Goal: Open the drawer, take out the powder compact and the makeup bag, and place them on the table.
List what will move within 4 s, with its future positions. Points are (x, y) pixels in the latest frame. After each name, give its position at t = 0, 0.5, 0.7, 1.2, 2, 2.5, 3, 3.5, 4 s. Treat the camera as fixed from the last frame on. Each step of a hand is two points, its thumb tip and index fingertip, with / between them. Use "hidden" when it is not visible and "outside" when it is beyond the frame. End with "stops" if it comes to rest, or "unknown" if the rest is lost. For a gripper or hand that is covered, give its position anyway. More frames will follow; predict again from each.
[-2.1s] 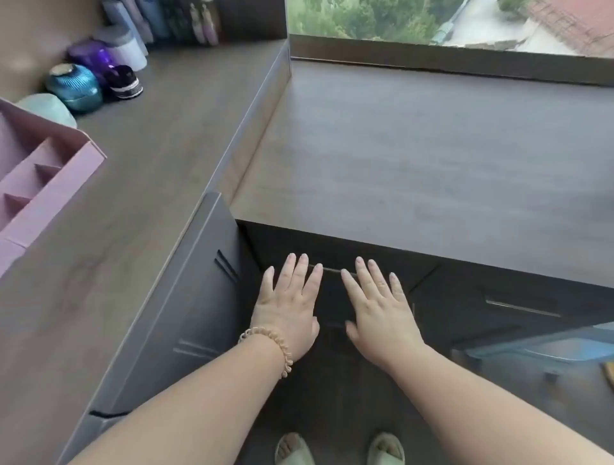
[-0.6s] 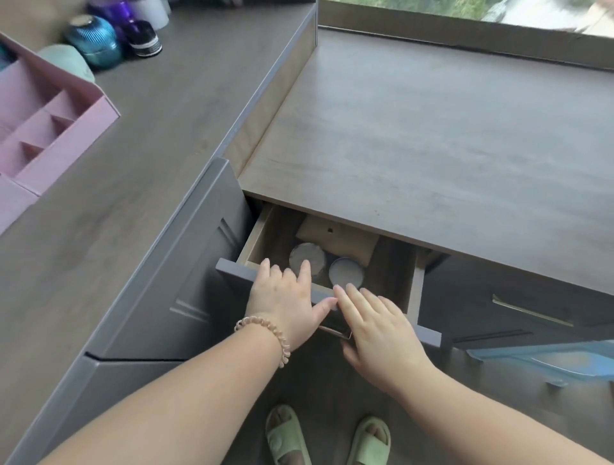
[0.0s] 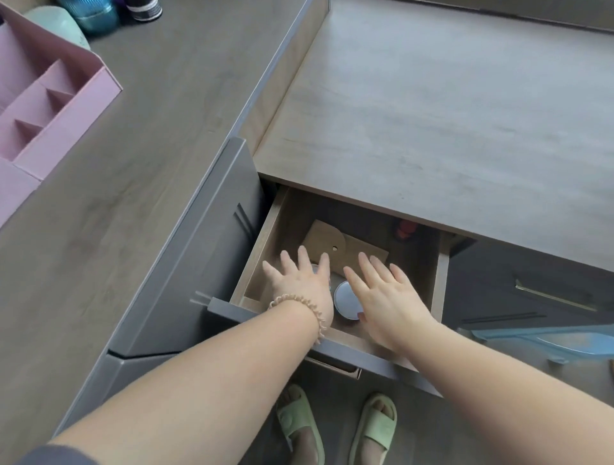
marbled silver powder compact: (319, 257) (312, 266) (310, 269) (360, 151) (380, 140) stops
plain silver-white round compact: (348, 300) (345, 295) (343, 293) (404, 138) (418, 109) stops
beige makeup pouch: (345, 251) (345, 251) (345, 251) (345, 251) (345, 251) (340, 240) (320, 269) (324, 287) (398, 129)
left hand: (318, 304)/(322, 248) (320, 283)/(320, 260) (316, 286)/(315, 262) (387, 159)/(369, 103) (378, 153)/(349, 127) (322, 267)/(310, 245) (310, 287)/(303, 257) (313, 284)/(298, 249) (378, 171)/(334, 134)
right hand: (357, 307)/(344, 264) (344, 295)/(333, 266) (351, 311)/(331, 273) (408, 167)/(402, 113) (425, 131)/(414, 108) (351, 268)/(336, 241) (335, 297)/(324, 276) (332, 303)/(315, 277) (417, 144)/(416, 103)

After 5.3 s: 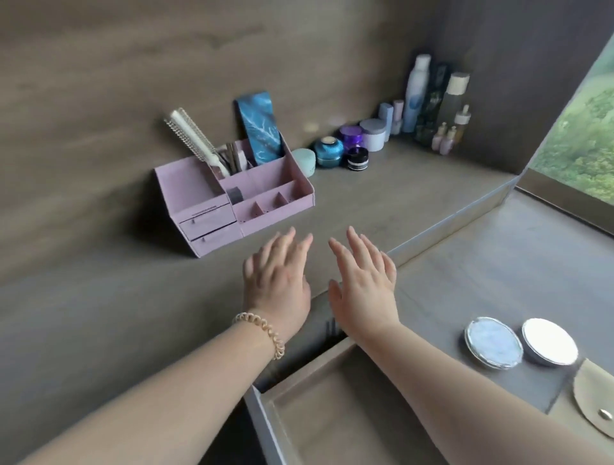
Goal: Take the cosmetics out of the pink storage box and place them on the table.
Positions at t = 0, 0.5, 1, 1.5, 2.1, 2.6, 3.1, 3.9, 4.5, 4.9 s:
small pink organizer drawer: (216, 240) (216, 240) (216, 240) (215, 249) (223, 261) (229, 265) stops
black lipstick: hidden hidden hidden (195, 255) (195, 255) (195, 255) (211, 262) (328, 237) (462, 293) (484, 300)
pink lip gloss tube: hidden hidden hidden (115, 229) (115, 229) (168, 241) (182, 238) (341, 210) (508, 295) (513, 306)
left hand: (300, 280)/(307, 236) (191, 235)/(191, 194) (178, 239)/(189, 210) (175, 233)/(189, 207) (173, 232)/(188, 202) (223, 262)/(215, 249) (229, 270)/(218, 254) (347, 256)/(334, 222) (463, 302)/(465, 290) (488, 309)/(490, 300)
right hand: (335, 286)/(333, 242) (223, 257)/(207, 221) (213, 250)/(210, 233) (230, 264)/(223, 259) (225, 283)/(228, 283) (218, 239)/(243, 255) (221, 236)/(241, 250) (349, 231)/(351, 224) (499, 307)/(505, 306) (505, 309)/(507, 306)

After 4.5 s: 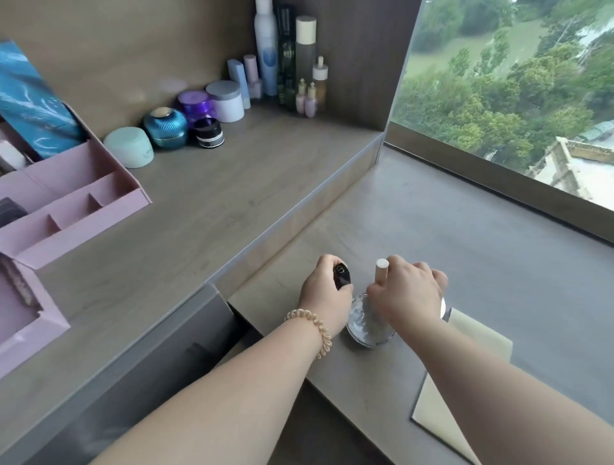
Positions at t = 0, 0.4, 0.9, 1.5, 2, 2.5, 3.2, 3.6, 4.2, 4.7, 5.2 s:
black lipstick: (342, 277) (365, 278) stops
pink lip gloss tube: (381, 272) (390, 281) stops
pair of dark makeup pencils: outside outside outside outside outside outside outside (177, 277) (412, 347) (408, 344) (405, 344)
left hand: (346, 285)/(346, 271) (372, 286)/(373, 276) (366, 284)/(357, 253) (122, 236)/(110, 204) outside outside outside outside (384, 343)/(392, 298) (408, 356)/(400, 313) (380, 344)/(370, 304)
right hand: (382, 280)/(387, 279) (388, 281)/(390, 277) (391, 272)/(392, 266) (164, 233)/(159, 220) outside outside outside (202, 232)/(199, 225) (458, 329)/(455, 320) (453, 321)/(446, 303) (404, 274)/(402, 259)

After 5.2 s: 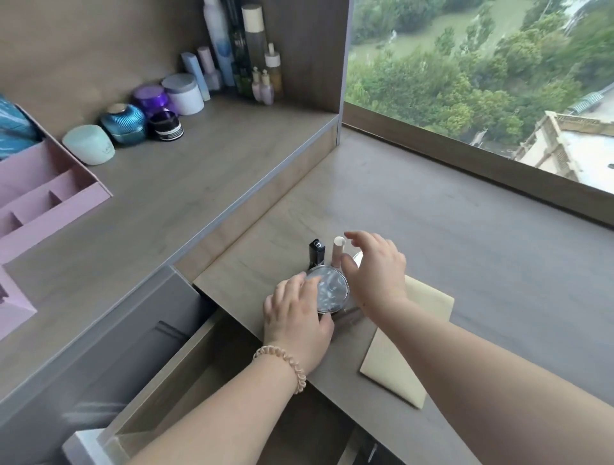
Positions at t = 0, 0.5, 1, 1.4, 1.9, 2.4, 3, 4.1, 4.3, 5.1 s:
black lipstick: (317, 253) (317, 253) (317, 253) (317, 253) (317, 253) (317, 253) (317, 253) (317, 253) (317, 253) (292, 249)
pink lip gloss tube: (338, 251) (329, 249) (360, 290) (388, 326) (443, 348) (453, 350) (460, 331) (467, 350) stops
lip gloss cap with applicator: hidden hidden hidden hidden hidden (496, 349) (488, 316) (481, 331) stops
left hand: (327, 309)/(318, 274) (336, 275)/(327, 248) (364, 359)/(336, 363) (399, 346)/(379, 344) (463, 351)/(446, 360) (466, 335)/(463, 367) (475, 341)/(468, 335) (381, 308)/(378, 297) (321, 297)/(321, 288) (287, 253)/(290, 243)
right hand: (345, 243)/(346, 231) (329, 236)/(338, 245) (349, 299)/(359, 348) (393, 325)/(399, 330) (456, 333)/(462, 375) (490, 355)/(488, 346) (479, 321)/(489, 322) (435, 280)/(428, 267) (345, 265)/(344, 252) (281, 256)/(284, 248)

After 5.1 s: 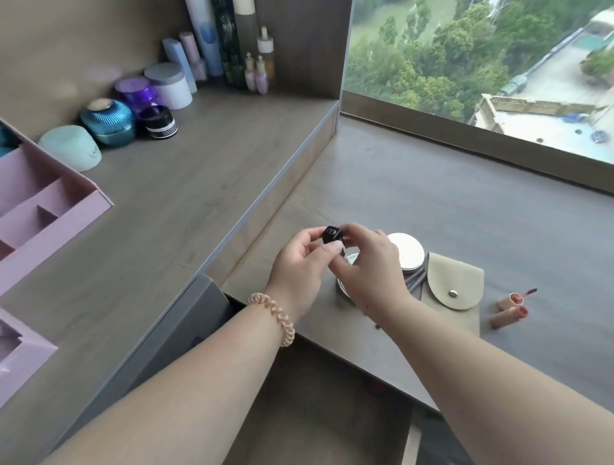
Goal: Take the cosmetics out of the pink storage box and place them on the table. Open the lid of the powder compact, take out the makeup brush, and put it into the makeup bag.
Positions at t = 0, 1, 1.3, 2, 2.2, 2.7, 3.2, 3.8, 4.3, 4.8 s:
marbled silver powder compact: (351, 273) (351, 273) (351, 273) (351, 273) (351, 273) (351, 273) (351, 273) (352, 265) (380, 268) (470, 273)
black lipstick: (333, 240) (443, 261) (576, 251) (536, 320) (535, 319) (544, 321) stops
black lipstick cap: hidden (340, 165) (426, 262) (511, 336) stops
left hand: (339, 244)/(336, 233) (354, 157)/(354, 158) (458, 276)/(445, 246) (539, 345)/(537, 324) (536, 346)/(530, 325) (476, 319)/(465, 306) (373, 309)/(367, 295) (351, 298)/(329, 269) (411, 276)/(399, 249) (533, 276)/(510, 263)
right hand: (329, 247)/(329, 239) (442, 275)/(445, 269) (563, 257)/(576, 250) (529, 326)/(541, 322) (526, 327)/(537, 318) (584, 321)/(575, 300) (403, 297)/(390, 263) (345, 284)/(344, 239) (400, 266)/(377, 252) (514, 256)/(475, 256)

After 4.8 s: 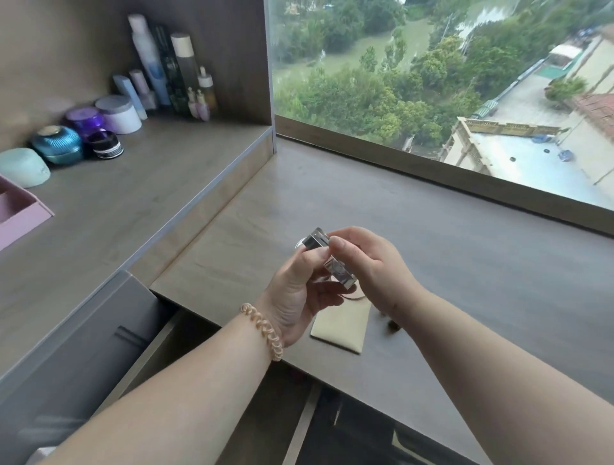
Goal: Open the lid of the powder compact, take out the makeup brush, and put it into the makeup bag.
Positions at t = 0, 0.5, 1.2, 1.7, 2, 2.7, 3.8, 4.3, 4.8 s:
marbled silver powder compact: (328, 259) (408, 254) (487, 263) (448, 265) (436, 283) (453, 322) (437, 310) stops
plain silver-white round compact: (316, 251) (316, 251) (316, 251) (316, 251) (316, 251) (316, 251) (316, 251) (316, 248) (337, 226)
marbled compact lid: hidden hidden hidden outside outside (570, 292) (473, 260) (485, 251) (485, 251)
left hand: (337, 252)/(351, 250) (445, 259)/(439, 243) (595, 258)/(533, 249) (513, 291)/(506, 246) (489, 261)/(502, 256) (498, 336)/(482, 328) (323, 255)/(308, 248) (332, 258)/(305, 234) (338, 218)/(329, 213)
right hand: (329, 239)/(321, 244) (436, 247)/(413, 233) (556, 253)/(506, 243) (515, 296)/(469, 234) (495, 287)/(464, 232) (479, 290)/(474, 294) (440, 272)/(444, 265) (446, 251)/(445, 242) (340, 235)/(330, 213)

